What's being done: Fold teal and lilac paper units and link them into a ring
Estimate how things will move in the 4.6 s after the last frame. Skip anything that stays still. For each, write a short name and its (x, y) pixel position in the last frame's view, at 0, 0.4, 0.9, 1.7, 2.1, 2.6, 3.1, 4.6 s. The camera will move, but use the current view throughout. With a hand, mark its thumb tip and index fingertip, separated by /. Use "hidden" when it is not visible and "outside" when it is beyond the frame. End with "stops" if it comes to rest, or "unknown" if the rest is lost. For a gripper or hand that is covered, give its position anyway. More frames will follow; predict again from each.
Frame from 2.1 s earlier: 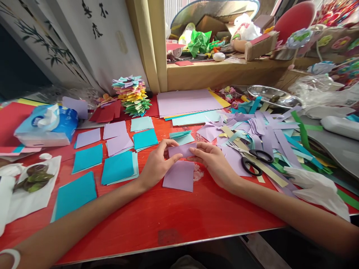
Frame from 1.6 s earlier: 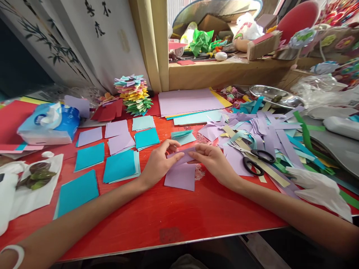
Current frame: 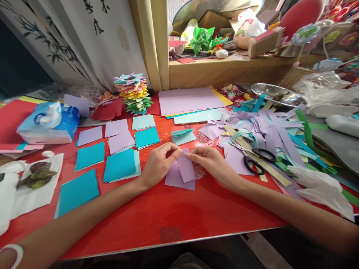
lilac paper sheet: (186, 166) (177, 152) (189, 148) (184, 140) stops
lilac paper sheet: (179, 177) (179, 177) (179, 177) (179, 177) (179, 177) (183, 176) (183, 176) (179, 195)
left hand: (182, 150)/(181, 156) (169, 140)/(169, 146) (178, 146)/(175, 156) (171, 145)/(174, 146) (171, 145)/(177, 144) (182, 193)/(189, 164) (178, 189)/(186, 166) (173, 182)/(177, 179)
right hand: (186, 154)/(191, 162) (186, 155)/(188, 162) (198, 140)/(202, 146) (200, 140)/(196, 138) (193, 145)/(190, 134) (197, 141)/(192, 136) (199, 141)/(194, 140) (190, 151)/(195, 162)

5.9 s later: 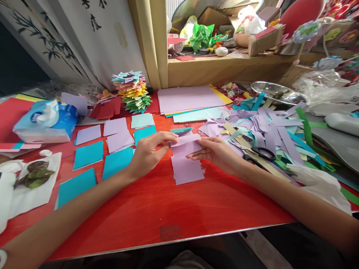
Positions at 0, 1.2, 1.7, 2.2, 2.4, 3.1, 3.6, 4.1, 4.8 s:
lilac paper sheet: (186, 145) (186, 154) (187, 155) (187, 158) (186, 160) (182, 166) (190, 152) (190, 139) (182, 135)
left hand: (170, 143)/(178, 143) (184, 151)/(187, 146) (184, 151)/(188, 147) (185, 155)/(188, 150) (186, 155)/(187, 152) (186, 154)/(184, 158) (183, 149)/(180, 156) (172, 140)/(170, 148) (186, 168)/(178, 158)
right hand: (196, 139)/(196, 146) (191, 148)/(186, 152) (192, 145)/(185, 149) (190, 147)/(184, 153) (189, 149)/(185, 156) (187, 156)/(187, 165) (193, 143)/(193, 152) (197, 133)/(201, 141) (193, 138)/(193, 138)

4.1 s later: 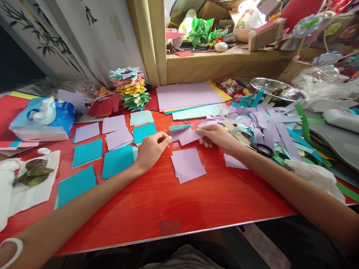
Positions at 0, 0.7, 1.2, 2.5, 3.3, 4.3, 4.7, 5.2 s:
lilac paper sheet: (190, 136) (182, 132) (179, 132) (179, 132) (179, 132) (179, 132) (179, 132) hidden
lilac paper sheet: (188, 164) (188, 165) (189, 165) (180, 138) (178, 149) (174, 157) (183, 146) (183, 134)
left hand: (171, 137)/(170, 145) (186, 164)/(177, 155) (186, 173)/(178, 161) (169, 136)/(176, 131) (180, 144)/(181, 140) (182, 143)/(180, 148) (183, 143)/(177, 150) (175, 138)/(172, 145)
right hand: (197, 130)/(201, 138) (193, 135)/(193, 135) (194, 136)/(189, 125) (191, 133)/(188, 141) (183, 144)/(178, 146) (183, 147)/(183, 157) (188, 136)/(191, 149) (191, 129)/(194, 139)

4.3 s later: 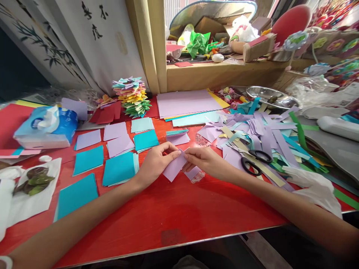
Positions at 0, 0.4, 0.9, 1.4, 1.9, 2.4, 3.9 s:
lilac paper sheet: (175, 166) (184, 155) (183, 142) (179, 139) stops
lilac paper sheet: (192, 172) (192, 172) (192, 172) (193, 163) (191, 163) (185, 146) (180, 150)
left hand: (182, 151)/(180, 156) (183, 150)/(177, 157) (175, 145)/(172, 153) (190, 173)/(190, 161) (182, 173)/(191, 170) (178, 154)/(180, 154) (178, 152)/(175, 145)
right hand: (183, 155)/(184, 164) (188, 144)/(190, 156) (190, 137)/(194, 146) (189, 135)/(189, 140) (190, 139)/(188, 147) (188, 146)/(182, 146) (183, 153)/(178, 151)

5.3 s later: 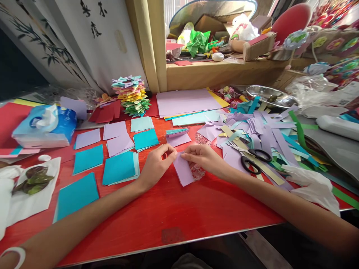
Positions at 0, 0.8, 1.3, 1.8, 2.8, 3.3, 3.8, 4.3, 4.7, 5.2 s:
lilac paper sheet: (183, 170) (183, 149) (179, 142) (181, 145) (180, 148) (182, 149) (178, 145) (185, 139) (182, 139) (184, 143)
stack of folded teal papers: (176, 131) (176, 131) (176, 131) (178, 138) (179, 142) (180, 141) (177, 140) (182, 134) (181, 134) (180, 138)
left hand: (178, 152)/(177, 157) (169, 144)/(169, 149) (166, 142)/(165, 131) (173, 147)/(172, 137) (172, 149)/(171, 143) (169, 148)/(172, 144) (172, 144)/(172, 143) (174, 143)/(172, 143) (180, 148)/(177, 134) (180, 148)/(180, 132)
right hand: (180, 155)/(183, 162) (190, 142)/(196, 149) (192, 130)/(192, 131) (189, 142)/(187, 130) (189, 143)/(186, 138) (190, 144)/(187, 138) (188, 142)/(183, 132) (186, 139)/(183, 138) (184, 145)/(180, 141) (186, 145)/(184, 148)

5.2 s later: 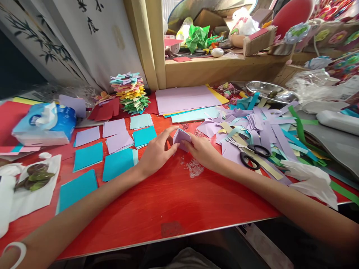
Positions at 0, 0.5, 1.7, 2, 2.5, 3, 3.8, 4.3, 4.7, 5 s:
stack of folded teal papers: (178, 134) (180, 145) (176, 146) (175, 146) (181, 135) (178, 135) (176, 132) (166, 138) (165, 142) (167, 139)
left hand: (178, 144)/(179, 128) (179, 139)/(179, 139) (176, 141)/(174, 146) (174, 139)/(171, 145) (180, 145)/(175, 131) (178, 143)/(177, 135) (171, 139)/(173, 143) (173, 141)/(174, 143) (174, 140)/(170, 142) (170, 136)/(167, 142)
right hand: (185, 141)/(183, 145) (184, 141)/(182, 147) (181, 147)/(185, 151) (178, 152)/(186, 158) (183, 140)/(185, 147) (182, 136)/(179, 151) (186, 138)/(190, 135) (186, 138)/(186, 138) (187, 137)/(184, 137) (189, 134)/(189, 137)

